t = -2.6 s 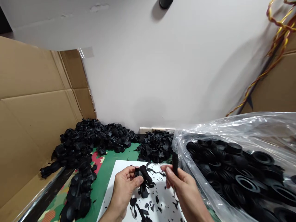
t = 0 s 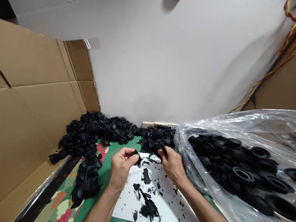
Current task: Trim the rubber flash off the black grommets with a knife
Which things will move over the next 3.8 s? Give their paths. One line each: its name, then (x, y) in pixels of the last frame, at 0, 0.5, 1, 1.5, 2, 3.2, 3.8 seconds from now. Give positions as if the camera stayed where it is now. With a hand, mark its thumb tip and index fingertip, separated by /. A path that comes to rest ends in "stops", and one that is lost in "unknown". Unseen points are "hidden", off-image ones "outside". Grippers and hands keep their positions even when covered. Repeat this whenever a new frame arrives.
black-handled knife: (164, 152) (171, 172) (133, 194) (161, 149) (151, 156) (132, 172) (148, 154)
black rubber grommet: (136, 157) (117, 154) (138, 160) (133, 158) (141, 162) (120, 150) (139, 159)
clump of black rubber flash scraps: (149, 208) (149, 208) (138, 183) (155, 160) hidden (156, 161) hidden
left hand: (138, 156)/(136, 154) (118, 146)/(116, 149) (138, 154)/(138, 151) (133, 151)/(129, 152) (149, 161)/(146, 167) (119, 145)/(120, 151) (144, 161)/(146, 161)
right hand: (161, 150)/(161, 157) (167, 175)/(171, 183) (146, 189)/(139, 187) (155, 149)/(155, 155) (142, 158)/(143, 158) (138, 172)/(134, 172) (144, 155)/(148, 162)

